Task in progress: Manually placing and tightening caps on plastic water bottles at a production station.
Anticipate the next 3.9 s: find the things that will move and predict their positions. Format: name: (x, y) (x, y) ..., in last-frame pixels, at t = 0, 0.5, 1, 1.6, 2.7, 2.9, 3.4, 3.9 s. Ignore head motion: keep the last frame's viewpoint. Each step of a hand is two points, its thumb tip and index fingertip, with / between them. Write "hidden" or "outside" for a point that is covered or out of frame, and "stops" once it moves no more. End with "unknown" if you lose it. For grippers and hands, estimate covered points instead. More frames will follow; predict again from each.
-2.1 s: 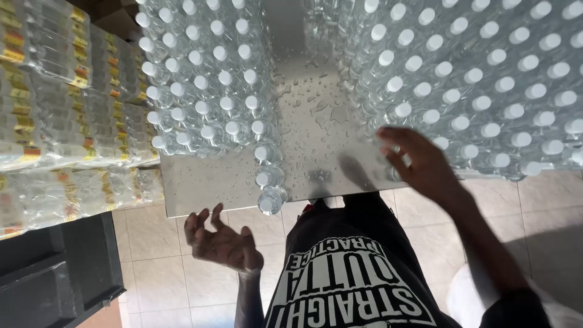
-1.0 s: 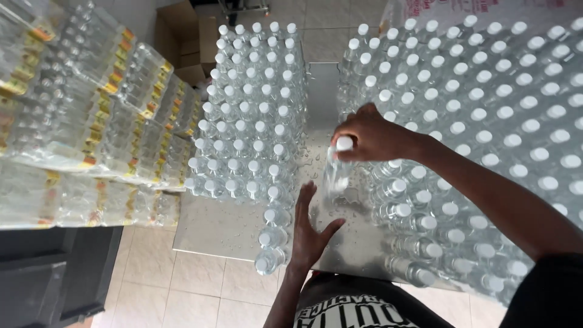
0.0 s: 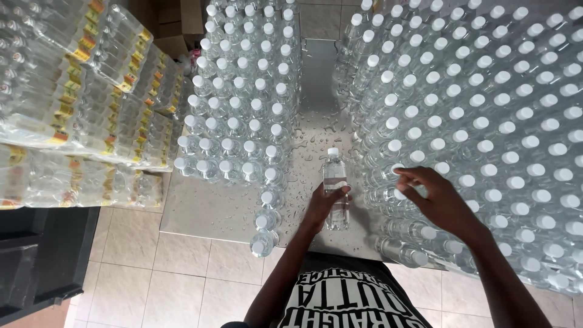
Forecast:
clear water bottle with white cap: (336, 189) (342, 221) (348, 227) (360, 238) (352, 212) (359, 199) (343, 166) (330, 34)
left hand: (348, 189)/(342, 181) (351, 244)/(356, 213) (352, 249)/(360, 218) (345, 261)/(371, 231) (291, 248)/(349, 236) (368, 213)/(351, 179) (350, 179)/(336, 142) (305, 176)/(275, 145)
right hand: (401, 186)/(393, 171) (370, 199)/(375, 189) (386, 219)/(382, 195) (404, 235)/(401, 207) (376, 163)/(394, 176) (381, 152)/(399, 161) (370, 128)/(369, 136) (321, 18)/(329, 7)

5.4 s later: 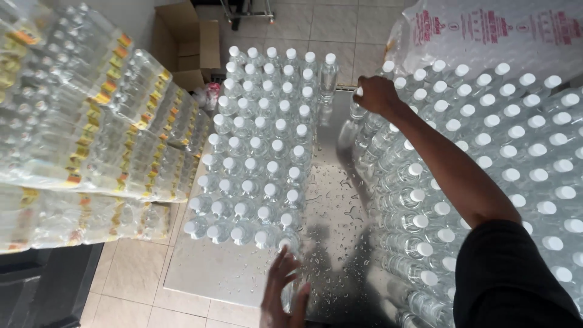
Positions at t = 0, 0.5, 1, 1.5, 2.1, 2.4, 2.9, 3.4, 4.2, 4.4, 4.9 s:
clear water bottle with white cap: (355, 111) (387, 296) (362, 272) (380, 309) (373, 322) outside outside outside (352, 300) (352, 271) (355, 218)
left hand: (305, 283)/(297, 261) (400, 325)/(392, 279) (373, 270)/(362, 254) (388, 325)/(370, 270) outside/(358, 275) outside/(370, 295) outside/(373, 298) outside (361, 321)/(355, 281) (362, 299)/(342, 256) (369, 238)/(327, 201)
right hand: (354, 97)/(361, 86) (368, 245)/(362, 235) (441, 251)/(434, 231) (398, 265)/(388, 240) (403, 283)/(390, 234) (407, 303)/(422, 291) (416, 325)/(413, 293) outside (367, 228)/(390, 239) (383, 237)/(374, 231) (358, 193)/(356, 189)

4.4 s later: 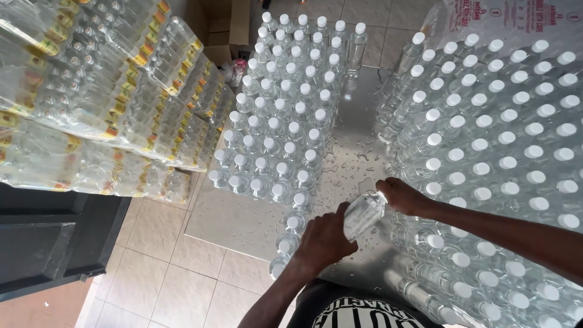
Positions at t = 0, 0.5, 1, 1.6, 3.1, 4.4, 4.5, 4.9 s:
clear water bottle with white cap: (357, 220) (366, 167) (361, 65) (352, 64) stops
clear water bottle with white cap: hidden hidden hidden hidden (363, 213) (386, 245) (384, 248) (389, 257)
left hand: (364, 245)/(349, 209) (377, 190)/(341, 152) (361, 246)/(346, 211) (361, 250)/(356, 230) (380, 218)/(370, 211) (375, 263)/(377, 227) (376, 270)/(376, 232) (383, 284)/(387, 242)
right hand: (391, 203)/(383, 197) (371, 145)/(370, 144) (357, 53)/(367, 45) (350, 54)/(364, 35) (446, 196)/(442, 184) (415, 214)/(447, 247) (422, 233)/(415, 221) (427, 240)/(439, 255)

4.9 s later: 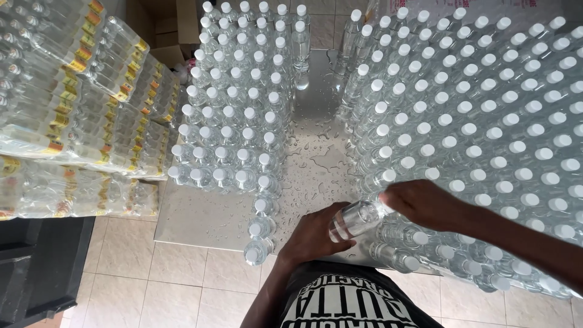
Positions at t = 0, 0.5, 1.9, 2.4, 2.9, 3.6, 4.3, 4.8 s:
clear water bottle with white cap: (355, 220) (357, 236) (344, 211) (325, 173) (313, 80) (298, 66) stops
clear water bottle with white cap: (351, 36) (351, 36) (351, 36) (351, 36) (351, 36) (351, 36) (334, 56) (331, 166)
left hand: (352, 244)/(351, 206) (347, 263)/(353, 221) (355, 227)/(352, 205) (310, 187)/(325, 158) (336, 204)/(315, 163) (335, 214)/(329, 194) (333, 213)/(327, 195) (342, 195)/(319, 148)
right hand: (385, 198)/(399, 210) (394, 238)/(405, 222) (375, 175)/(378, 177) (343, 150)/(353, 172) (305, 67)/(313, 59) (295, 55)/(297, 46) (331, 41)/(342, 33) (333, 134)/(327, 130)

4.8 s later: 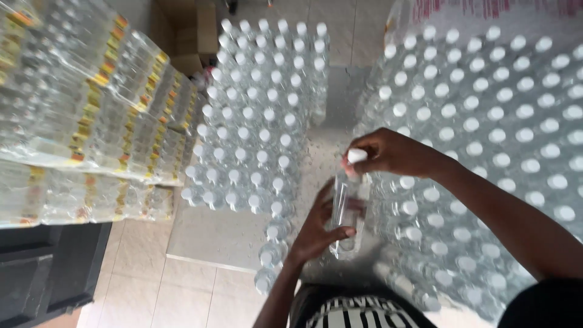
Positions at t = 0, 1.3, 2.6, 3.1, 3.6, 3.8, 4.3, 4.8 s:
clear water bottle with white cap: (349, 205) (356, 253) (351, 276) (328, 272) (310, 269) (291, 231) (354, 217) (327, 122)
left hand: (359, 235)/(335, 179) (364, 282)/(359, 243) (352, 308)/(354, 257) unknown
right hand: (351, 170)/(345, 163) (380, 234)/(382, 215) (377, 254)/(395, 251) (358, 284)/(383, 285) (305, 214)/(331, 223) (296, 195)/(312, 194) (379, 189)/(375, 186) (324, 109)/(330, 104)

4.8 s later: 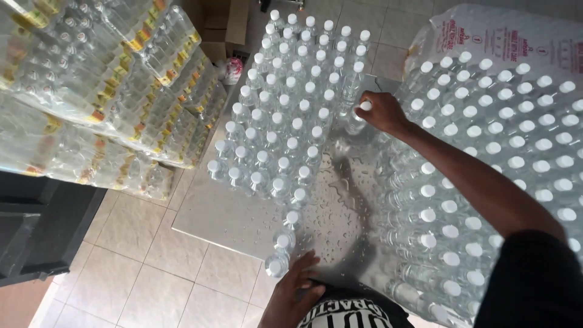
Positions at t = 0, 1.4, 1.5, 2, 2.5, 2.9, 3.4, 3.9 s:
clear water bottle with white cap: (357, 121) (352, 107) stops
clear water bottle with white cap: hidden (370, 193) (369, 215) (357, 229) (366, 236) (362, 268) (374, 254) (375, 255)
left hand: (321, 286)/(313, 255) (372, 233)/(353, 194) (383, 242)/(356, 183) (370, 235)/(362, 224) (373, 257)/(369, 233) (350, 292)/(370, 265) (364, 277)/(371, 236) (368, 287)/(376, 241)
right hand: (355, 109)/(361, 106) (383, 182)/(383, 171) (384, 194)/(378, 183) (430, 208)/(425, 194) (403, 209)/(392, 193) (403, 257)/(402, 241) (406, 237)/(428, 260) (411, 258)/(412, 234)

